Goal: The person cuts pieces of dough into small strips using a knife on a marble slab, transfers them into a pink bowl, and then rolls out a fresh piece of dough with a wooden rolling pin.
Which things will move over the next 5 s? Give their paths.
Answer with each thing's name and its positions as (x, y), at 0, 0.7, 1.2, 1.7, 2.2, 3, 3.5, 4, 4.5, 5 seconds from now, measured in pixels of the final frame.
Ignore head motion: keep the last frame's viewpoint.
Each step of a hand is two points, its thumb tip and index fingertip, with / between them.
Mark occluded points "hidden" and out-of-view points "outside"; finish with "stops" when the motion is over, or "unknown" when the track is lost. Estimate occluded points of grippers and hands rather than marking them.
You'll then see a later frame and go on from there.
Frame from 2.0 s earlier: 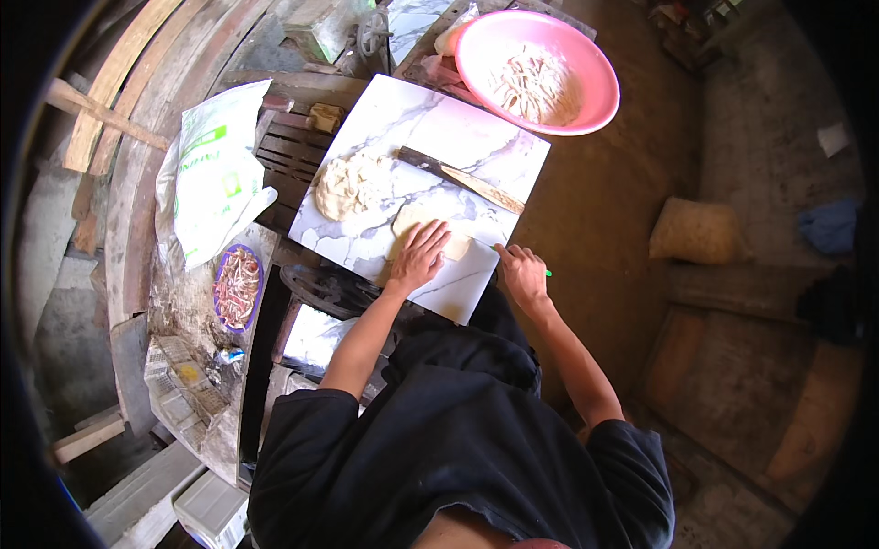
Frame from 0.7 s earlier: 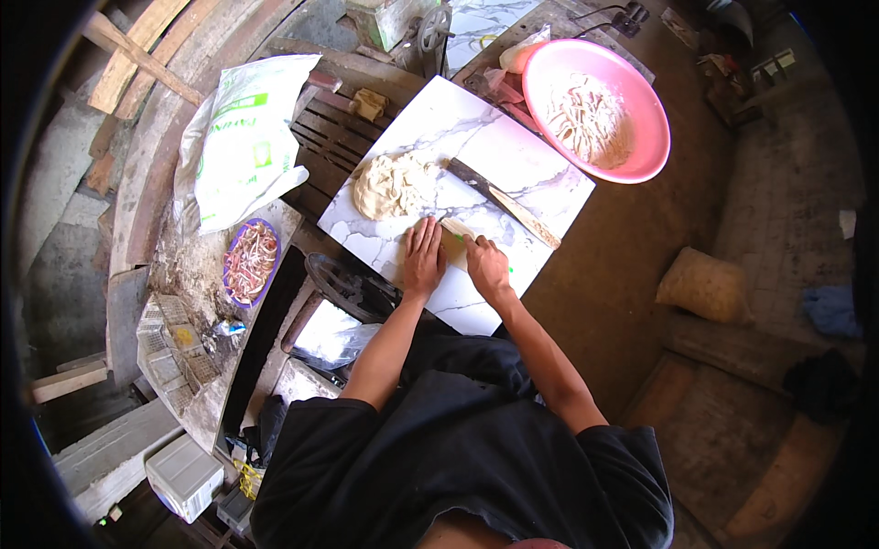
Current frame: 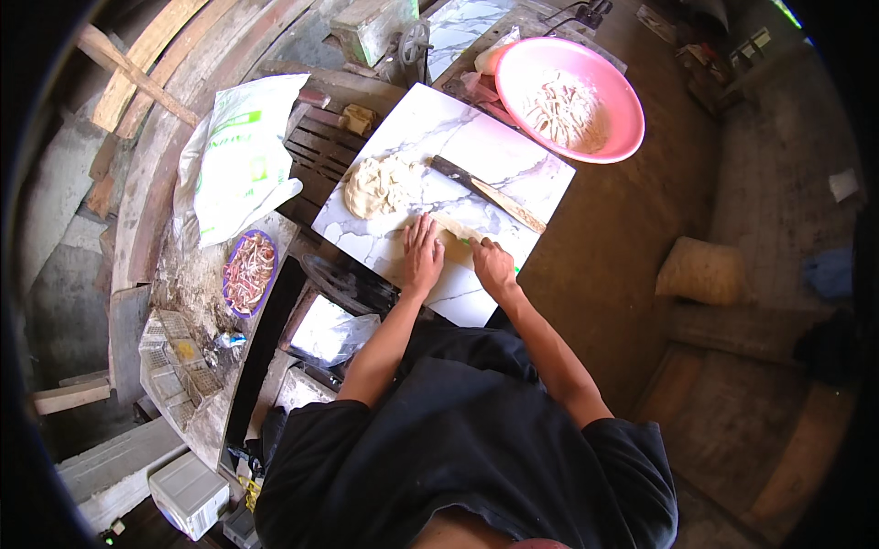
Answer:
small green-handled knife: (478, 246) (483, 260) (495, 267) (469, 246) (460, 230) (473, 227) (470, 229) (485, 245) (495, 259) (494, 253)
left hand: (437, 246)/(433, 225) (452, 271)/(449, 247) (457, 271)/(458, 249) (421, 245)/(411, 224) (444, 247)/(437, 224) (457, 247)/(453, 228) (446, 245)/(441, 225) (436, 241)/(431, 220) (459, 251)/(451, 229) (433, 246)/(421, 224)
right hand: (478, 258)/(473, 248) (486, 275)/(481, 263) (495, 279)/(490, 268) (479, 267)/(474, 248) (470, 245)/(462, 229) (477, 241)/(472, 229) (477, 243)/(470, 232) (483, 256)/(478, 246) (497, 274)/(491, 263) (499, 270)/(492, 255)

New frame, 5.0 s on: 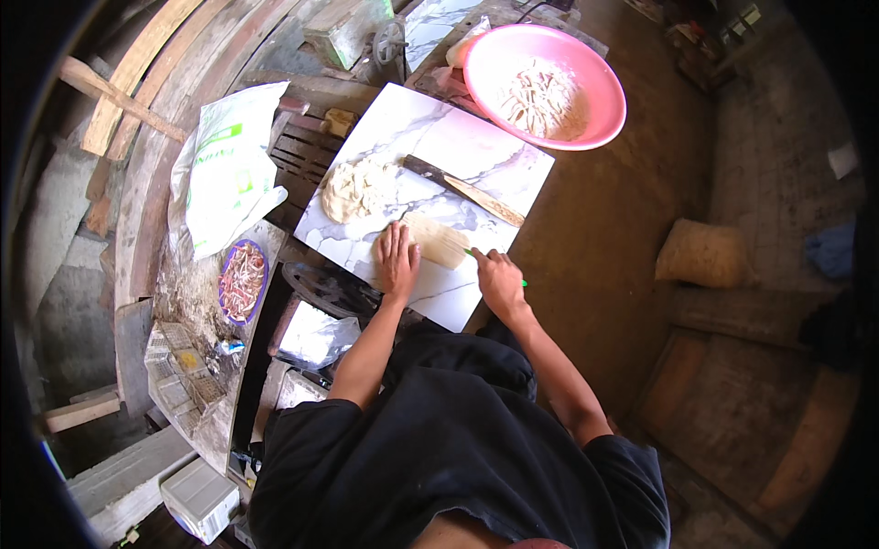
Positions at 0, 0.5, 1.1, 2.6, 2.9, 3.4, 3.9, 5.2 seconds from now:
small green-handled knife: (477, 255) (458, 231) (461, 232) (507, 255) (483, 231) (453, 219) (462, 222) (495, 267)
left hand: (417, 252)/(404, 231) (444, 250)/(427, 229) (451, 246)/(434, 225) (434, 245)/(433, 227) (426, 238)/(418, 221) (447, 243)/(438, 223) (446, 241)/(439, 220) (415, 247)/(411, 224)
right hand: (483, 272)/(476, 258) (465, 244)/(455, 232) (475, 244)/(464, 235) (513, 265)/(503, 257) (497, 250)/(486, 236) (473, 234)/(459, 223) (478, 238)/(464, 225) (500, 282)/(492, 267)

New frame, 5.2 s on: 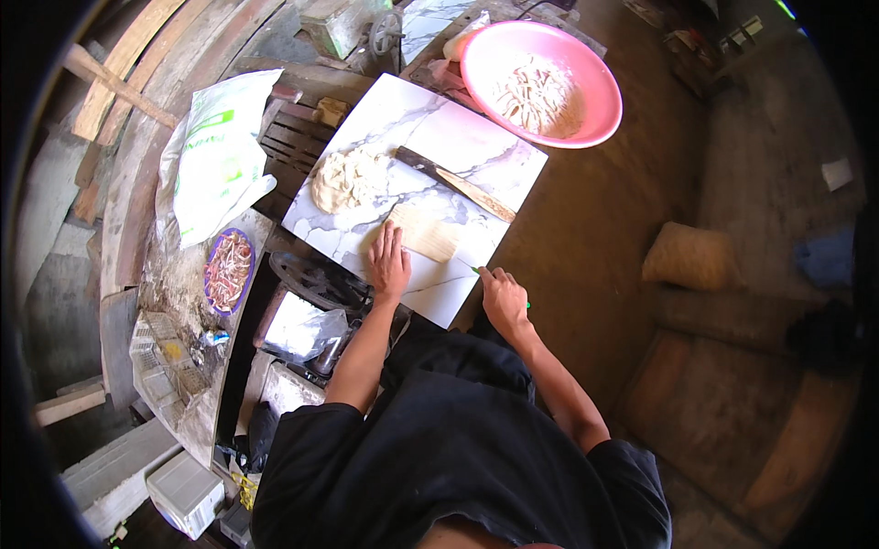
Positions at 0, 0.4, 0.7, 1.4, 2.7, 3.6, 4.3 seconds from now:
small green-handled knife: (483, 274) (436, 231) (446, 225) (464, 243) (429, 216) (442, 229) (464, 246)
left hand: (403, 255)/(400, 232) (420, 250)/(412, 231) (438, 248)/(429, 227) (427, 251)/(421, 227) (422, 237)/(405, 214) (418, 234)/(405, 211) (403, 238)/(394, 212)
right hand: (489, 289)/(481, 275) (451, 251)/(440, 231) (463, 241)/(451, 225) (474, 257)/(464, 244) (441, 230)/(428, 216) (455, 239)/(445, 229) (475, 261)/(464, 250)

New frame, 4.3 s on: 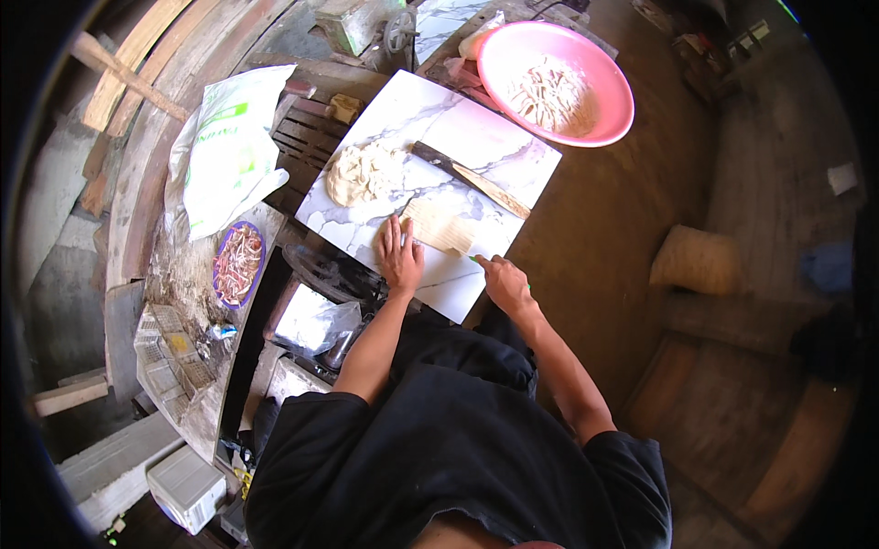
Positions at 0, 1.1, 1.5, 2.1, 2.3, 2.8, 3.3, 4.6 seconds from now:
small green-handled knife: (479, 261) (444, 230) (455, 234) (472, 255) (480, 263) (503, 271) (443, 232) (466, 251)
left hand: (418, 250)/(409, 223) (441, 250)/(424, 229) (442, 247)/(426, 227) (422, 248)/(408, 227) (421, 252)/(413, 231) (415, 251)/(406, 233) (427, 249)/(416, 233) (425, 251)/(416, 232)
right hand: (490, 276)/(478, 265) (457, 244)/(447, 232) (465, 247)/(457, 236) (480, 269)/(471, 256) (485, 276)/(476, 264) (510, 284)/(501, 273) (455, 247)/(445, 234) (474, 268)/(467, 255)

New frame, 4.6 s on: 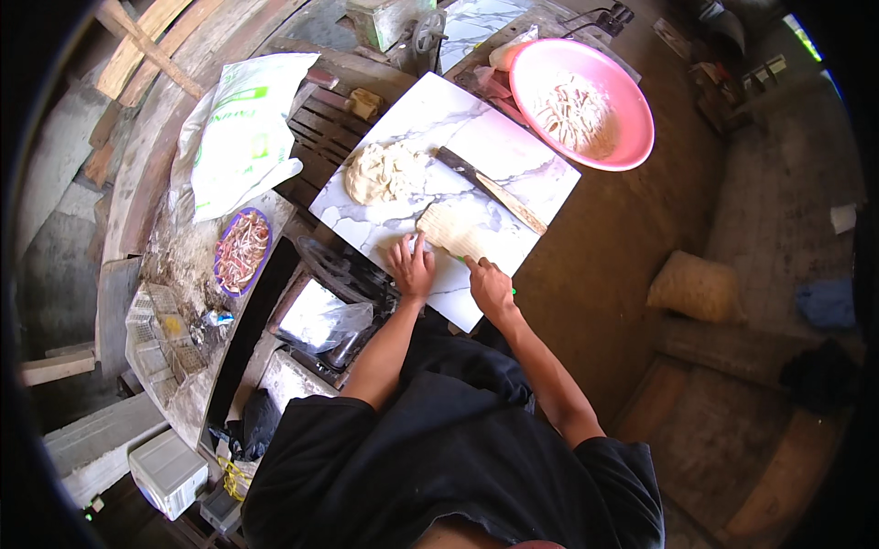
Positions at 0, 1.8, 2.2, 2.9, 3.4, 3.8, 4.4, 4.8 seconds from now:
small green-handled knife: (468, 261) (462, 178) hidden hidden (466, 243) stops
thin dough strip: hidden hidden hidden (401, 272) (403, 274) (420, 275) (406, 259) (414, 249)
left hand: (428, 256)/(420, 237) (459, 240)/(439, 227) (445, 248)/(435, 237) (410, 278)/(407, 273) (413, 283)/(408, 279) (430, 281)/(424, 274) (417, 269)/(410, 262) (390, 262)/(385, 251)
right hand: (475, 278)/(469, 265) (486, 220)/(474, 206) (453, 243)/(445, 238) (416, 276)/(414, 274) (416, 277)/(414, 276) (431, 274)/(424, 268) (423, 260)/(413, 255) (429, 211)/(419, 209)

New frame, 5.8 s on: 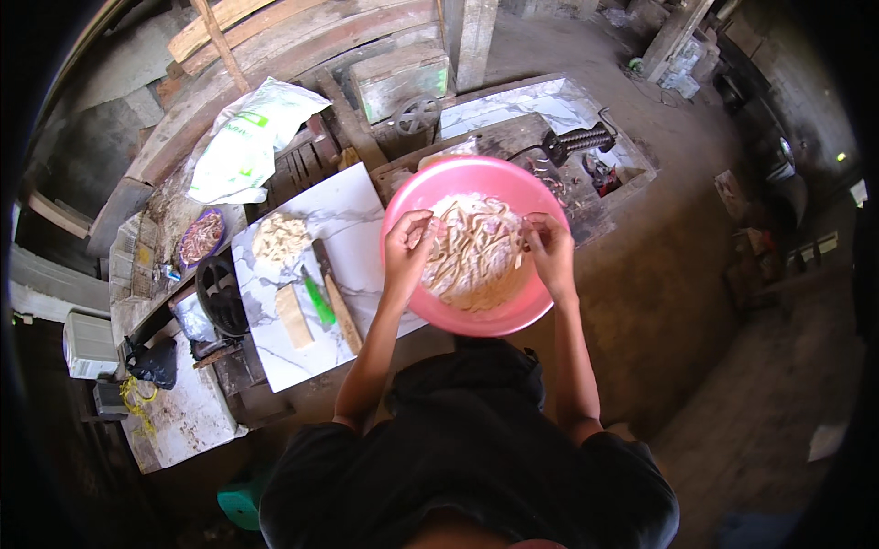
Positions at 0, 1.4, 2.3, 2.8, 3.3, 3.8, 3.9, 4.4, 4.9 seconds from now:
thin dough strip: hidden hidden hidden hidden (378, 281) (374, 290) (374, 289) (398, 320) (380, 288)
left hand: (436, 227)/(435, 219) (348, 325)/(344, 316) (387, 298)/(386, 289) (383, 293)/(382, 287) (373, 291)/(379, 281) (376, 294)/(370, 276) (377, 296)/(370, 278) (382, 328)/(370, 312) (318, 291)/(304, 278)
right hand: (527, 232)/(525, 227) (382, 311)/(377, 304) (403, 298)/(402, 293) (408, 317)/(407, 309) (401, 303)/(396, 297) (398, 300)/(395, 287) (395, 298)/(393, 280) (417, 312)/(413, 287) (453, 257)/(457, 223)

